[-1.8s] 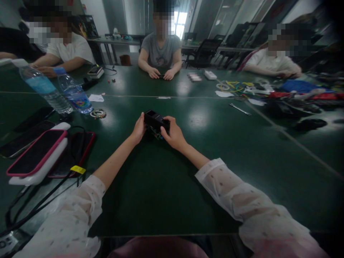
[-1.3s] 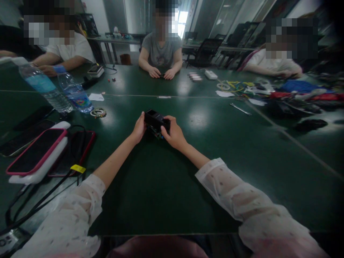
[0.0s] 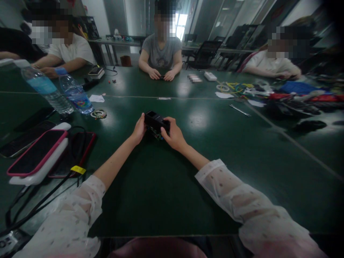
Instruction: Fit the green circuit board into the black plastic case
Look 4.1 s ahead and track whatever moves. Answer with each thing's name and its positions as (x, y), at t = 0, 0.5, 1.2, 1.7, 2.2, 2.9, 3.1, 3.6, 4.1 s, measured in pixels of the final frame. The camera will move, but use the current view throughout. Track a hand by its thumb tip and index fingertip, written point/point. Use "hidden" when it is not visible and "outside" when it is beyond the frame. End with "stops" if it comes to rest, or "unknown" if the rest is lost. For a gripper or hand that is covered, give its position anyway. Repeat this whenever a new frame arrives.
black plastic case: (157, 122) (157, 122) (157, 122) (163, 115) (170, 115) (168, 119) (168, 119) (166, 117) (163, 119)
right hand: (161, 129)/(164, 120) (161, 129)/(164, 120) (161, 129)/(164, 120) (165, 126)/(172, 116) (171, 121)/(176, 115) (170, 125)/(174, 117) (170, 125)/(174, 117) (169, 122)/(173, 116) (166, 124)/(169, 117)

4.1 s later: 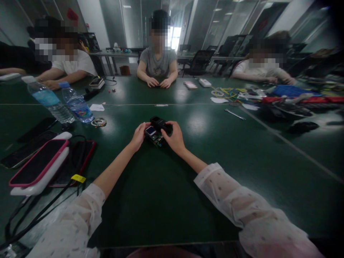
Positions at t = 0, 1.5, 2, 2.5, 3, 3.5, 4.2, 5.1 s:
black plastic case: (161, 125) (161, 126) (160, 125) (155, 129) stops

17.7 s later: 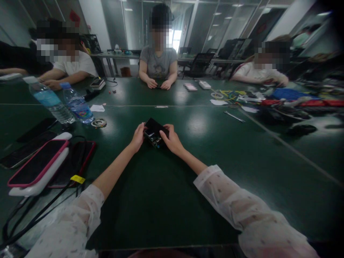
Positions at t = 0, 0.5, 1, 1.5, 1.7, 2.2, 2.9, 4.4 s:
black plastic case: (156, 128) (166, 124) (161, 128) (161, 128) (162, 128) (162, 129) (159, 129) (158, 130)
left hand: (143, 123)/(147, 124) (145, 124)/(150, 124) (145, 124)/(151, 125) (146, 125)/(151, 125) (146, 125)/(151, 125) (147, 125)/(151, 125) (149, 126)/(152, 125) (150, 128)/(154, 127)
right hand: (161, 131)/(163, 127) (171, 127)/(173, 121) (165, 133)/(165, 125) (165, 134)/(166, 126) (166, 133)/(167, 126) (167, 131)/(167, 126) (161, 134)/(161, 128) (161, 134)/(161, 129)

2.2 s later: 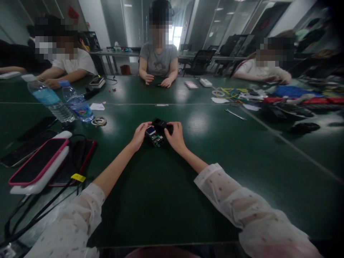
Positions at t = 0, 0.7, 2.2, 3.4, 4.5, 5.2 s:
black plastic case: (162, 127) (159, 127) (159, 128) (159, 127) (159, 127) (163, 119)
right hand: (167, 130)/(167, 125) (162, 132)/(162, 127) (162, 132)/(162, 127) (162, 133)/(162, 127) (162, 133)/(161, 127) (170, 127)/(170, 118)

